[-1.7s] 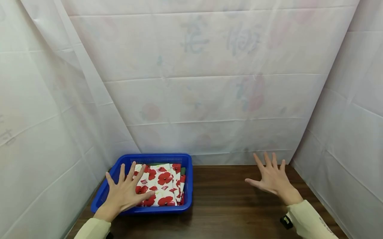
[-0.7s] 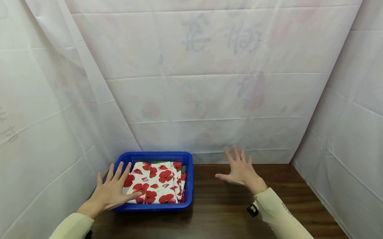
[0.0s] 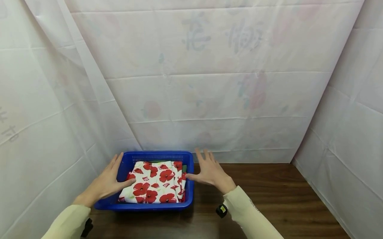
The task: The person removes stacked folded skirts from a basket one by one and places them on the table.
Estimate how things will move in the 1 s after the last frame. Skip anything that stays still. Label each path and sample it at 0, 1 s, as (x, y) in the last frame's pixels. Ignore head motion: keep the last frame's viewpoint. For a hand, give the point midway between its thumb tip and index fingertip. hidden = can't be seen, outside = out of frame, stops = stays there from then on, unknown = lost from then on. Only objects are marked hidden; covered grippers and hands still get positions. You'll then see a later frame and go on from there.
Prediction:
left hand: (123, 166) (131, 174)
right hand: (185, 162) (161, 166)

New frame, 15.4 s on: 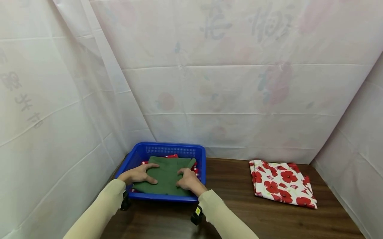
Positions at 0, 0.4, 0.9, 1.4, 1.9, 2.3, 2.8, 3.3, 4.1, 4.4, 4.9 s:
green skirt: (166, 175) (167, 175) (166, 175) (169, 171) (180, 164) (189, 165) (203, 168) (222, 170) (243, 181) (239, 183) (233, 185)
left hand: (153, 175) (153, 175) (154, 173) (158, 164) (165, 156) (175, 158) (187, 159) (205, 162) (228, 172) (223, 175) (218, 177)
right hand: (171, 180) (173, 180) (170, 176) (174, 166) (186, 157) (196, 157) (209, 161) (226, 164) (248, 176) (242, 178) (236, 178)

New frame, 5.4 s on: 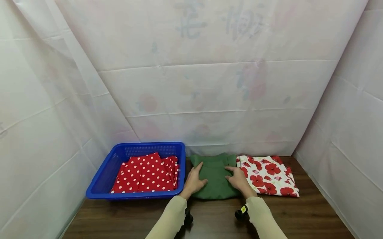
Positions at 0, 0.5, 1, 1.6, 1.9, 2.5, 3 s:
left hand: (200, 172) (201, 172) (200, 173) (209, 165) (208, 160) (192, 152) (167, 149)
right hand: (221, 172) (222, 173) (222, 174) (222, 168) (220, 161) (212, 152) (199, 150)

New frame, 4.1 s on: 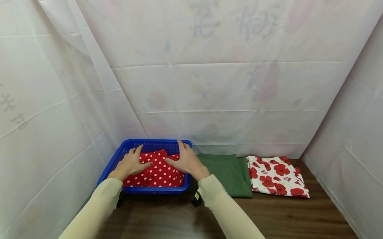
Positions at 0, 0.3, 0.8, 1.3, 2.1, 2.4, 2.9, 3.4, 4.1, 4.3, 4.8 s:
red polka-dot skirt: (156, 170) (156, 170) (156, 170) (156, 170) (153, 169) (153, 169) (153, 169) (154, 171) (150, 165) (149, 161) (159, 157)
left hand: (141, 155) (135, 160) (131, 167) (133, 169) (134, 170) (134, 170) (133, 171) (135, 173) (130, 165) (129, 161) (137, 158)
right hand: (167, 150) (164, 157) (162, 167) (159, 174) (158, 176) (159, 178) (160, 173) (161, 176) (158, 165) (158, 160) (169, 156)

